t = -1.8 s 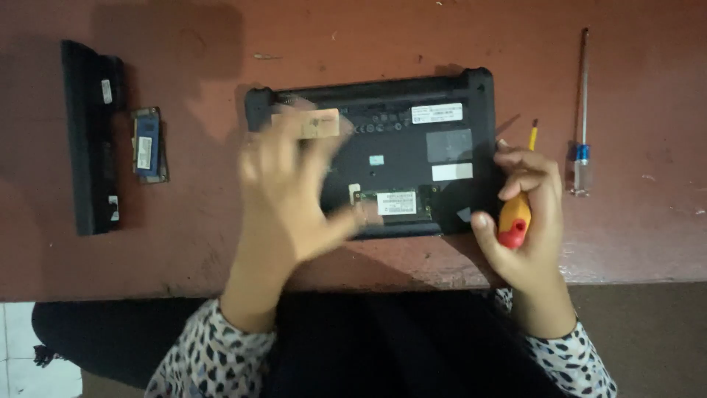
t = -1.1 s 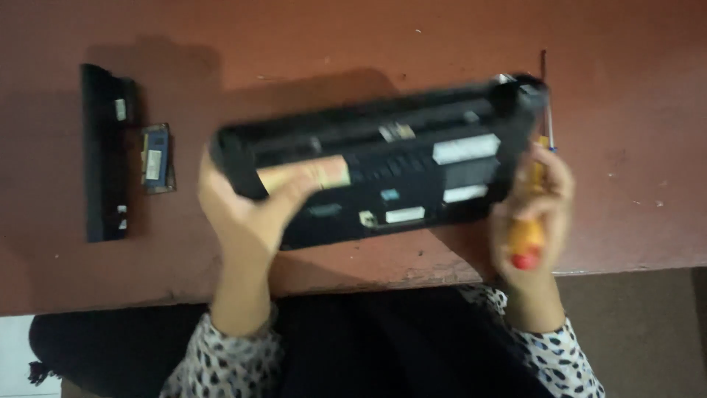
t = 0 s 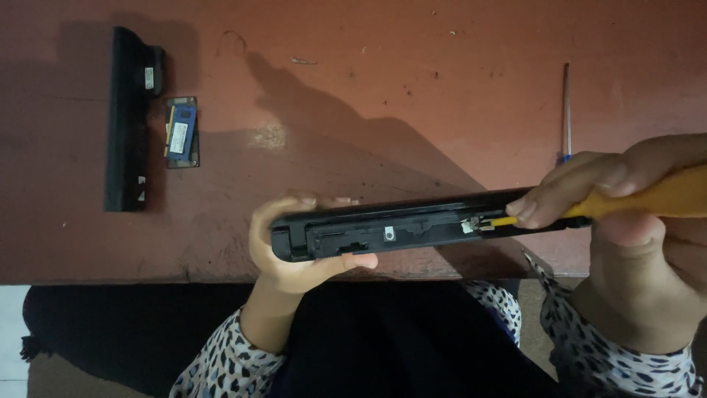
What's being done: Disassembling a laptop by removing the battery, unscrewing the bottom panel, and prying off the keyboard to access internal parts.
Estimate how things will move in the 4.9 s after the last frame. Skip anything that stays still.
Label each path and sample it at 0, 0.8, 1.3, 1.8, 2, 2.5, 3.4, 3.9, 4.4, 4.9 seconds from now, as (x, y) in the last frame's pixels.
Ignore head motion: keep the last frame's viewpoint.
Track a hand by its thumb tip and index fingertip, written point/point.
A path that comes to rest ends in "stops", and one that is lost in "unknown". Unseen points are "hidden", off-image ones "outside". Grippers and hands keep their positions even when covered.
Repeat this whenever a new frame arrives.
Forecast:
black HP laptop: (442, 223) (435, 220) (436, 215) (433, 215) (433, 215) (438, 213) (434, 210) (443, 211) stops
yellow and red screwdriver: (630, 201) (636, 166) (642, 156) (676, 182) (665, 152) (639, 154) (668, 188) (648, 139) (687, 204) (646, 146)
right hand: (635, 225)/(624, 166) (570, 212)/(567, 162) (567, 190)/(565, 153) (617, 228)/(612, 175) (588, 192)/(609, 153) (578, 191)/(656, 39) (604, 218)/(626, 165) (604, 178)/(602, 129) (580, 223)/(636, 195) (594, 183)/(625, 84)

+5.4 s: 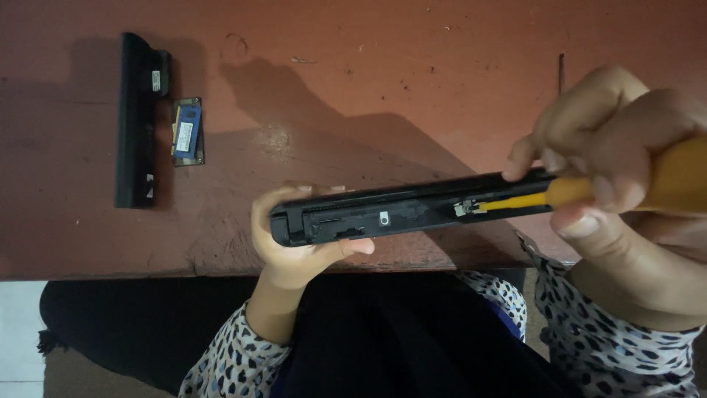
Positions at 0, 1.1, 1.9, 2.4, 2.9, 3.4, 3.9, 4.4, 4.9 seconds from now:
black HP laptop: (436, 205) (432, 207) (446, 204) (439, 203) (422, 205) (404, 147) (395, 154) (383, 160) (383, 160)
yellow and red screwdriver: (661, 180) (623, 171) (631, 145) (577, 256) (489, 237) (679, 251) (527, 253) (474, 260) (458, 253)
left hand: (369, 248)/(300, 195) (370, 251)/(301, 195) (372, 249)/(302, 195) (370, 246)/(301, 194) (367, 248)/(299, 198) (340, 136)/(296, 115) (329, 128)/(289, 140) (413, 273)/(412, 261) (370, 245)/(368, 244)
right hand: (552, 207)/(595, 191) (585, 193)/(617, 145) (615, 162)/(582, 133) (556, 216)/(547, 187) (495, 210)/(477, 193) (613, 199)/(620, 190) (492, 245)/(492, 227) (429, 267)/(429, 263) (417, 260)/(404, 247)

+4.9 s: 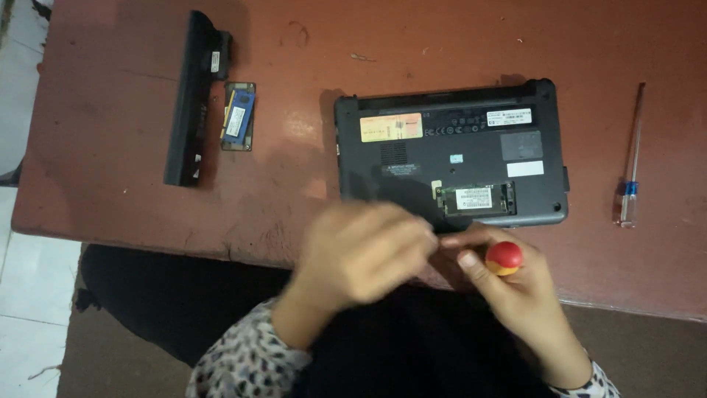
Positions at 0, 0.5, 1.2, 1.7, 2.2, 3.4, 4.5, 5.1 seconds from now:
black HP laptop: (451, 155) (451, 155) (448, 156) (503, 177) (525, 236) (456, 244) (460, 234) (457, 231)
yellow and red screwdriver: (504, 261) (649, 241) (595, 217) (623, 244) (682, 299) (639, 224) (635, 155) (653, 208)
left hand: (429, 239)/(426, 238) (198, 95)/(193, 94) (404, 158)/(354, 106) (423, 231)/(340, 152) (433, 259)/(390, 225) (435, 258)/(390, 230) (436, 254)/(383, 218) (435, 253)/(381, 214)
right hand: (459, 261)/(447, 246) (594, 230)/(592, 225) (564, 220)/(567, 207) unknown

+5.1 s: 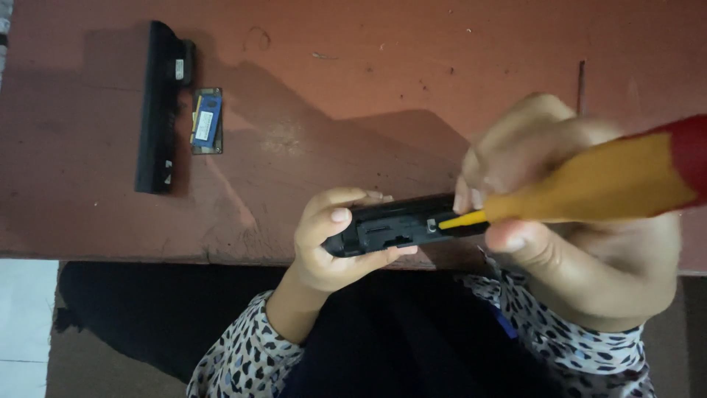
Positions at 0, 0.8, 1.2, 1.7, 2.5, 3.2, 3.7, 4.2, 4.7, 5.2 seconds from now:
yellow and red screwdriver: (591, 186) (616, 169) (591, 157) (598, 186) (620, 162) (590, 155) (619, 198) (597, 175) (601, 186) (605, 175)
right hand: (494, 224)/(529, 149) (528, 229)/(557, 173) (512, 213)/(549, 112) (531, 232)/(555, 230) (551, 226)/(561, 182) (541, 206)/(572, 118) (522, 223)/(549, 199) (545, 216)/(558, 152) (524, 226)/(564, 142) (574, 205)/(594, 126)

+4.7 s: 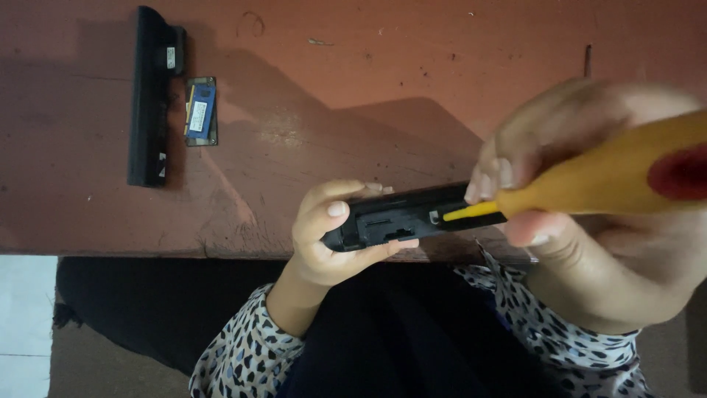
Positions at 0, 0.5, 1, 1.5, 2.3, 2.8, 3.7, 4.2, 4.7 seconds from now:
black HP laptop: (422, 213) (420, 213) (424, 209) (497, 176) (506, 201) (496, 198) (493, 184) (472, 223) (476, 230)
yellow and red screwdriver: (602, 177) (606, 165) (619, 185) (650, 210) (675, 216) (643, 204) (582, 192) (640, 231) outside
left hand: (410, 237)/(343, 208) (408, 236)/(339, 209) (409, 237)/(339, 203) (403, 223)/(329, 181) (388, 219)/(368, 234) (378, 216)/(388, 212) (159, 97)/(158, 86) (379, 280)/(359, 234) (380, 286)/(360, 256)
right hand: (521, 220)/(563, 131) (574, 197)/(594, 113) (519, 215)/(577, 168) (675, 168)/(675, 156) (597, 190)/(662, 193) (595, 181)/(635, 185) (616, 172)/(620, 125) unknown

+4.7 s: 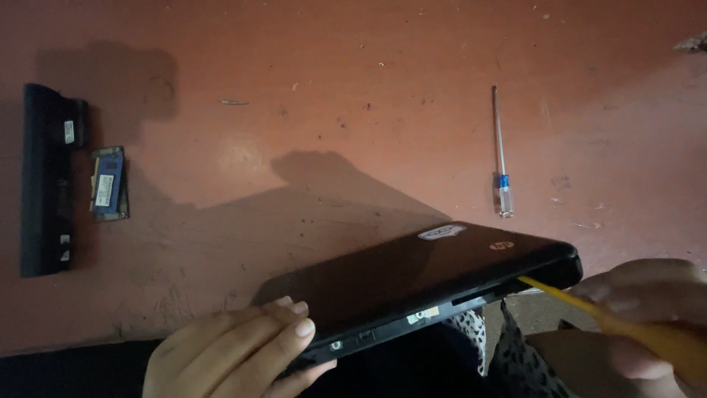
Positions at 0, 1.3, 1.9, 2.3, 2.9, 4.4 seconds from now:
yellow and red screwdriver: (641, 332) (622, 308) (620, 308) (625, 308) (630, 331) (628, 303)
left hand: (322, 352)/(298, 326) (319, 353)/(301, 324) (320, 354)/(302, 326) (321, 355)/(306, 326) (324, 354)/(300, 328) (333, 344)/(312, 311)
right hand: (639, 345)/(622, 298) (659, 322)/(622, 287) (654, 325)/(625, 287) (659, 330)/(624, 288) (601, 350)/(590, 325) (627, 320)/(638, 326)

